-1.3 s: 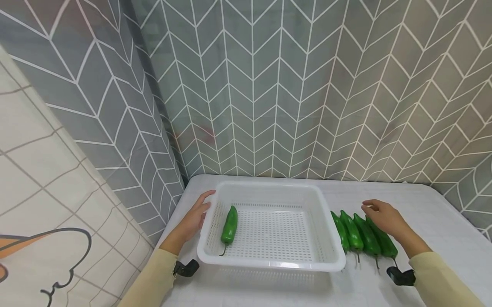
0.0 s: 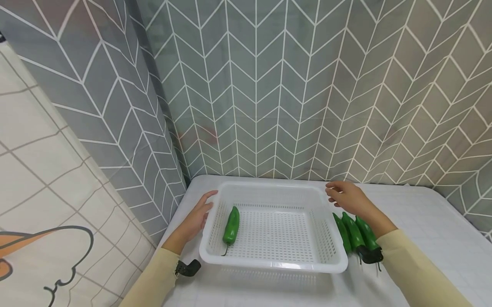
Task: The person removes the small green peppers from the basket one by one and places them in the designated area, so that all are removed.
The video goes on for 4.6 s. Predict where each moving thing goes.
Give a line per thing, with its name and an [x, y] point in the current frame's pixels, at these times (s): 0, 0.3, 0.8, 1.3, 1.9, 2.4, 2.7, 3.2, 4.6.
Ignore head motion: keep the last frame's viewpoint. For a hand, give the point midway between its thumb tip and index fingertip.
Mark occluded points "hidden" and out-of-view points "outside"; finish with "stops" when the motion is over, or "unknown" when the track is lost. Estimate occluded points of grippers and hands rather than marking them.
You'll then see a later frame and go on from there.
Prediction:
right hand: [326, 190] [319, 187] [305, 187] [291, 191] [277, 193] [267, 199] [262, 203] [252, 208] [233, 222]

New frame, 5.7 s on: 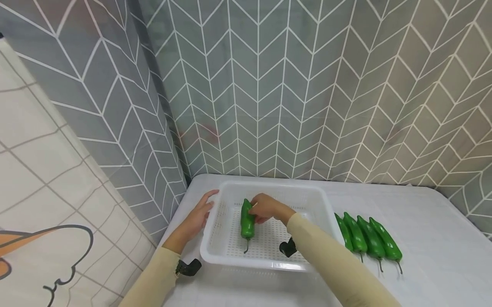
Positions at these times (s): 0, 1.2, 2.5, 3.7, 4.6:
small green pepper: [248, 219] [269, 211] [294, 206] [315, 206] [331, 207]
right hand: [247, 213] [269, 203] [294, 198] [315, 197] [333, 198]

